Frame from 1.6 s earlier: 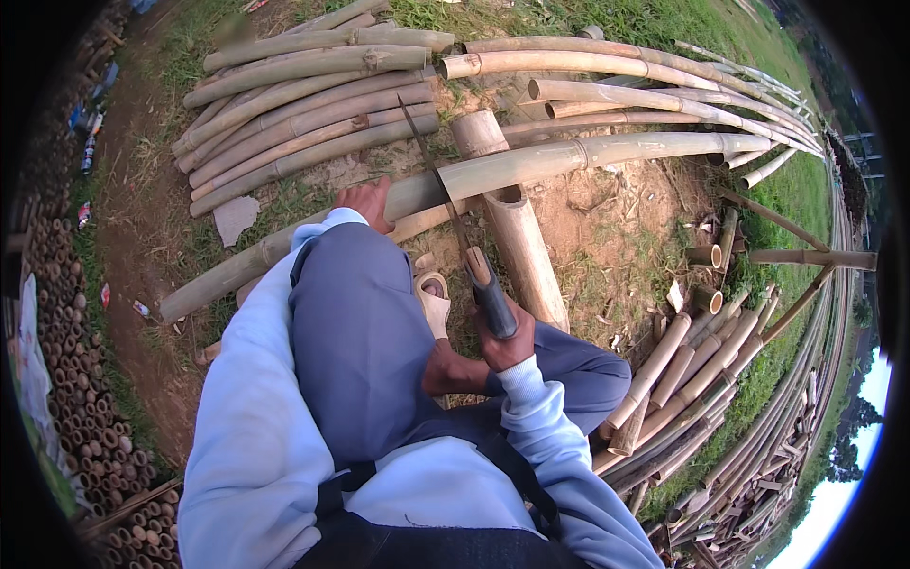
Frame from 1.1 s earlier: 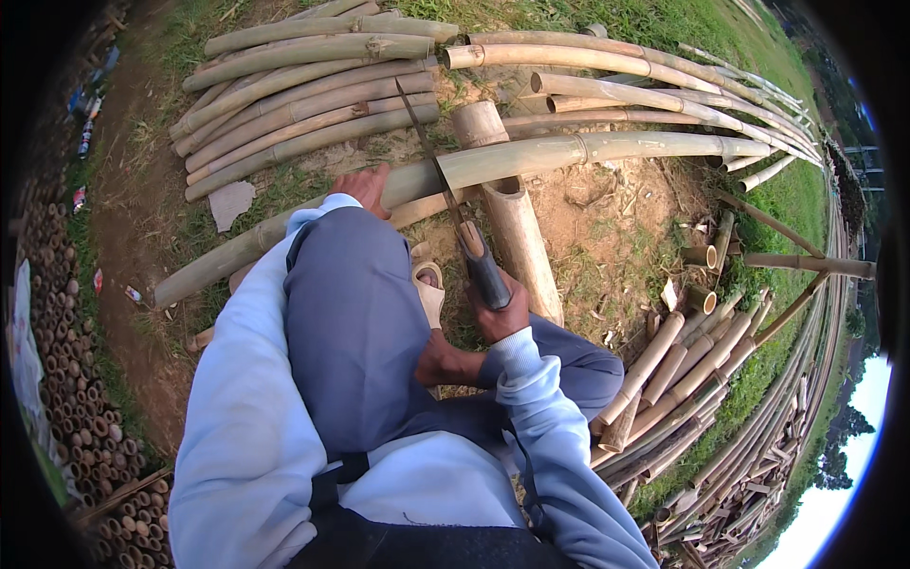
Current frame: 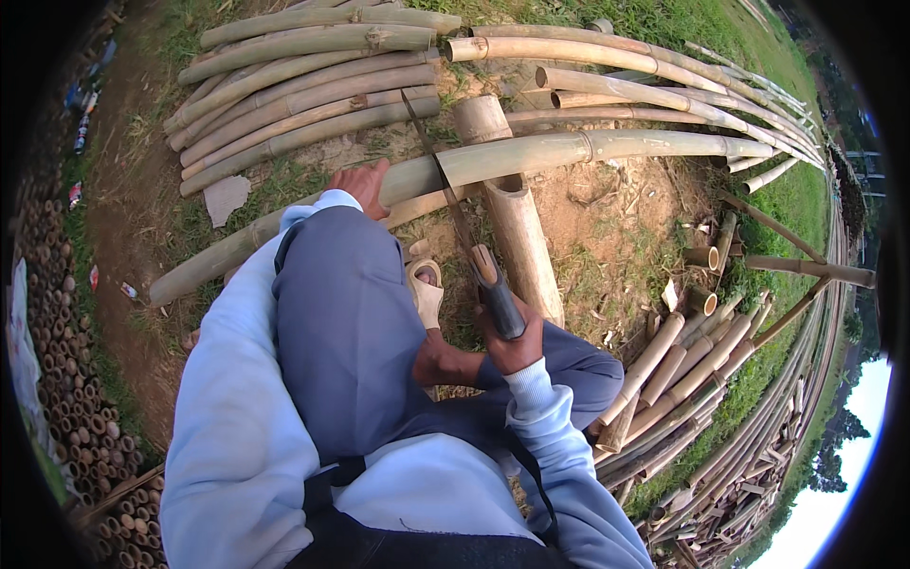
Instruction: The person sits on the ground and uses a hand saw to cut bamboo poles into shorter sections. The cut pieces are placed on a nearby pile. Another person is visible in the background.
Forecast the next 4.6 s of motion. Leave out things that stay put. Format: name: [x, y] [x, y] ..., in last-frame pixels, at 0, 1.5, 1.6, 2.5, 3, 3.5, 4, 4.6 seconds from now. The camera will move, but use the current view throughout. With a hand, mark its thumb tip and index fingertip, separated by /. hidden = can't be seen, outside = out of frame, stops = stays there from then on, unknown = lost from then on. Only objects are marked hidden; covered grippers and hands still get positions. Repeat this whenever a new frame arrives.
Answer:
hand saw: [462, 228] [464, 252] [471, 273] [641, 262] [671, 296] [674, 266] [661, 247] [659, 279]
long green bamboo pole: [555, 149] [548, 153] [551, 152] [551, 152] [608, 144] [457, 167] [432, 173] [451, 174]
short green bamboo section: [267, 232] [277, 239] [275, 239] [302, 173] stops
thin tan bamboo stick: [192, 339] [192, 339] [192, 339] [192, 339] [192, 339] [192, 339] [192, 339] [269, 308]
left hand: [383, 211]/[379, 172] [381, 216]/[378, 176] [379, 224]/[379, 183] [437, 129]/[425, 101] [455, 193]/[436, 155] [232, 268]/[220, 229] [210, 287]/[192, 249] [351, 280]/[350, 262]
right hand: [481, 315]/[487, 307] [488, 344]/[492, 334] [492, 365]/[496, 351] [596, 375]/[601, 368] [627, 398]/[627, 402] [626, 383]/[629, 380] [622, 375]/[623, 378] [616, 396]/[617, 397]

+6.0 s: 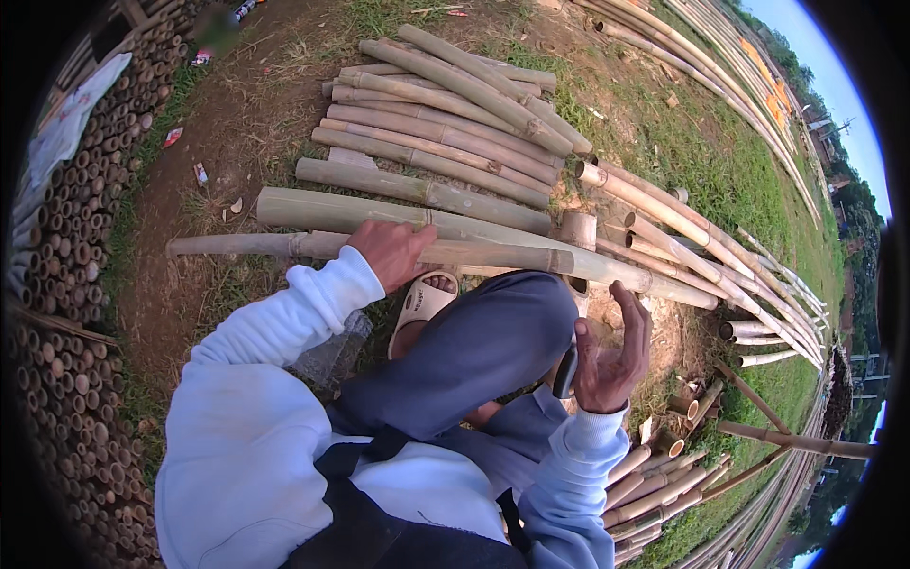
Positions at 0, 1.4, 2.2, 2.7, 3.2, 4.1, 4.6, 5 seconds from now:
hand saw: [566, 370] [566, 370] [566, 370] [619, 349] [630, 363] [548, 277] [553, 275] [554, 271]
thin tan bamboo stick: [370, 248] [406, 219] [440, 223] [459, 229] [441, 229] [444, 221] [459, 227] [462, 230]
left hand: [422, 267]/[411, 240] [559, 261]/[536, 245] [474, 255]/[485, 224] [455, 250]/[470, 214] [399, 242]/[418, 208] [436, 247]/[451, 206] [454, 253]/[461, 222] [457, 256]/[463, 223]
right hand: [574, 317]/[615, 281] [568, 263]/[567, 235] [544, 283]/[562, 262] [545, 372]/[571, 366] [590, 396]/[597, 398] [521, 372]/[533, 369] [524, 367]/[535, 366] [519, 353]/[527, 354]

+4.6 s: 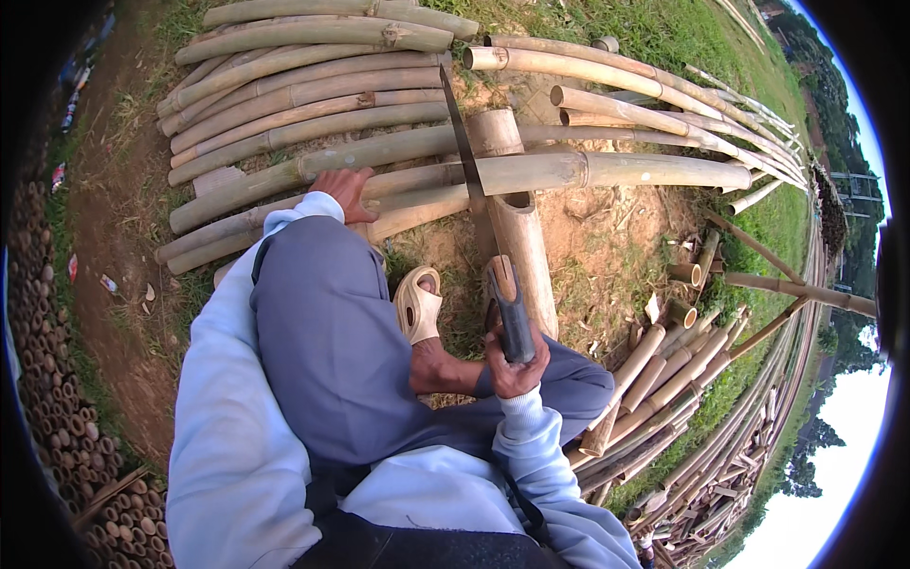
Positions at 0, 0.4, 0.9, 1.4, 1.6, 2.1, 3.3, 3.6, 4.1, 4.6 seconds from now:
hand saw: [482, 228] [480, 225] [477, 191] [476, 194] [486, 301] [488, 302] [479, 197] [480, 273] [459, 186] [470, 196]
left hand: [369, 218]/[365, 176] [374, 219]/[367, 176] [375, 218]/[367, 175] [375, 221]/[367, 178] [370, 222]/[361, 178] [370, 222]/[360, 180] [377, 220]/[369, 177] [369, 226]/[359, 183] [371, 214]/[361, 174] [376, 194]/[369, 174]
right hand: [489, 337]/[502, 331] [478, 323]/[488, 320] [478, 297]/[485, 293] [477, 302]/[485, 298] [491, 396]/[495, 382] [494, 403]/[498, 387] [481, 310]/[486, 303] [487, 378]/[490, 363] [460, 279]/[469, 272] [463, 281]/[475, 270]

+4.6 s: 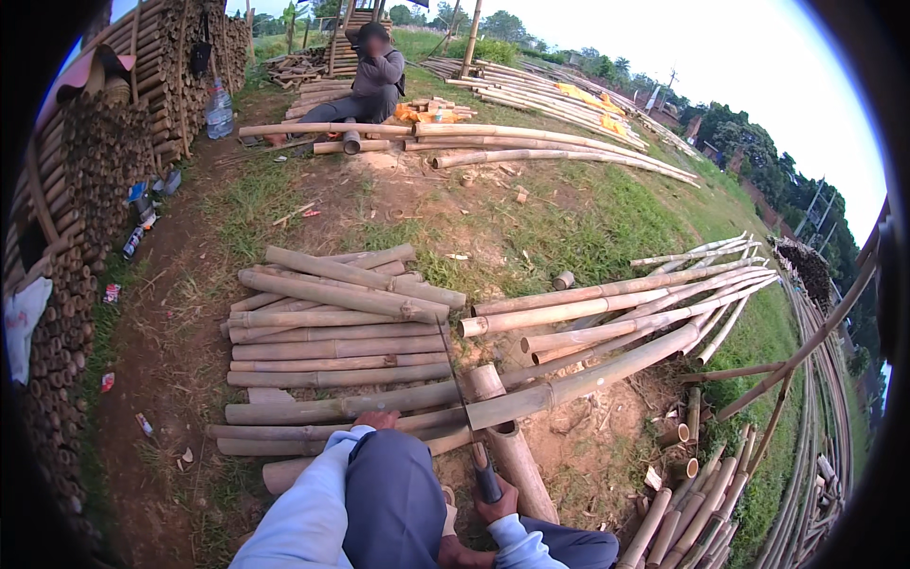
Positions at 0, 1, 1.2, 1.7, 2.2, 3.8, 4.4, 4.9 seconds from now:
right hand: [473, 488]/[481, 480] [472, 488]/[480, 482] [472, 488]/[481, 481] [473, 487]/[481, 481] [474, 489]/[482, 482] [477, 493]/[485, 486] [481, 500]/[487, 497] [489, 506]/[492, 500]

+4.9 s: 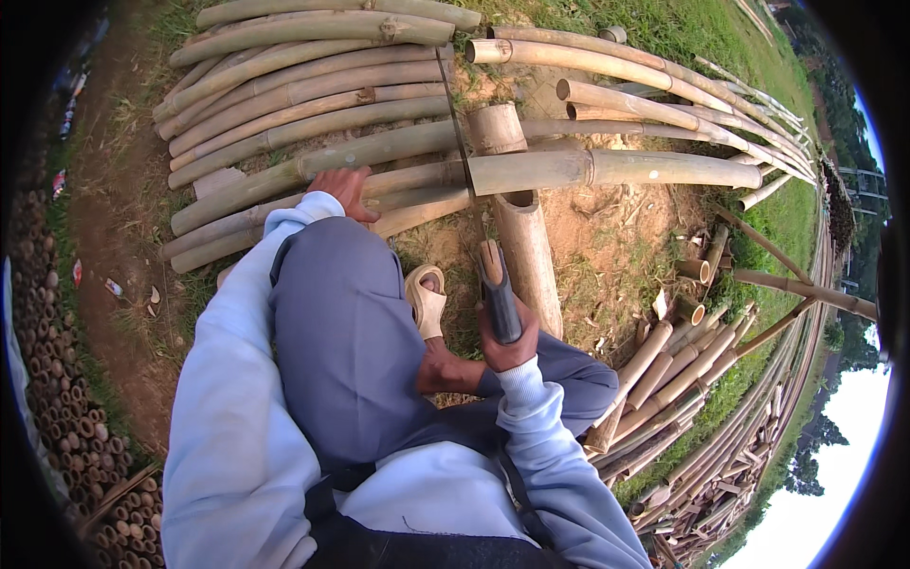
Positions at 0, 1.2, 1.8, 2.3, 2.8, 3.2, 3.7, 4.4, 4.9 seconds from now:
hand saw: [476, 216] [485, 288] [467, 204] [470, 208] [470, 211] [478, 228] [477, 232] [462, 212] [458, 209]
thin tan bamboo stick: [367, 182] [360, 184] [343, 172] [285, 201] stops
left hand: [371, 213]/[363, 170] [365, 217]/[353, 179] [366, 171]/[344, 145] [401, 213]/[393, 174] [403, 211]/[395, 172] [407, 211]/[399, 174] [406, 210]/[398, 170] [398, 210]/[385, 172] [385, 197]/[378, 170]
right hand: [481, 314]/[487, 305] [492, 391]/[496, 376] [466, 285]/[473, 273] [472, 305]/[479, 295] [471, 300]/[479, 292] [482, 324]/[488, 317] [480, 332]/[485, 318] [457, 291]/[466, 276] [453, 282]/[461, 266]

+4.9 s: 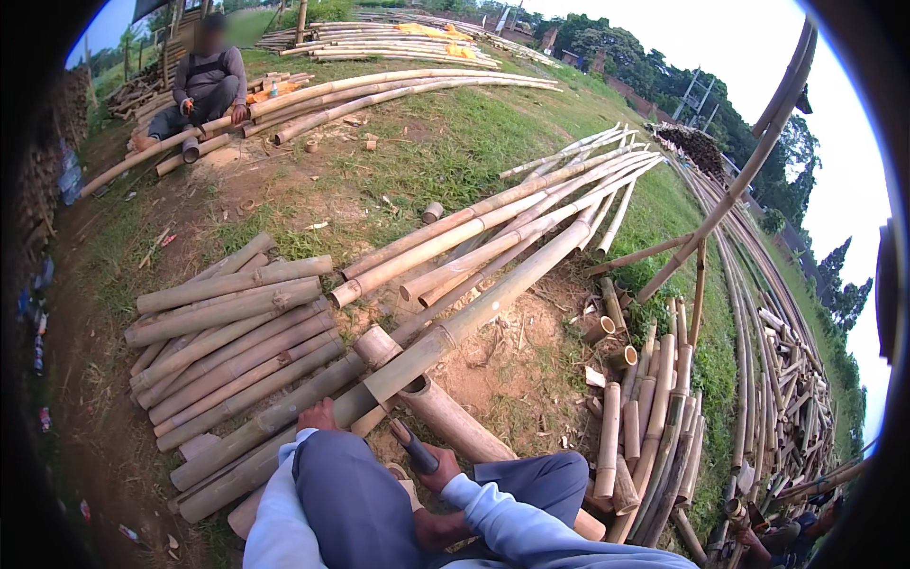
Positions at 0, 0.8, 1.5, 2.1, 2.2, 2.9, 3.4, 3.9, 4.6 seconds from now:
hand saw: [387, 413] [386, 400] [385, 400] [383, 403] [385, 403] [416, 439] [400, 425] [408, 432] [436, 463]
right hand: [410, 464]/[410, 450] [418, 460]/[419, 451] [418, 460]/[421, 452] [415, 464]/[414, 450] [416, 464]/[414, 449] [458, 509]/[462, 499] [439, 486]/[440, 478] [449, 492]/[455, 488] [481, 525]/[479, 511]

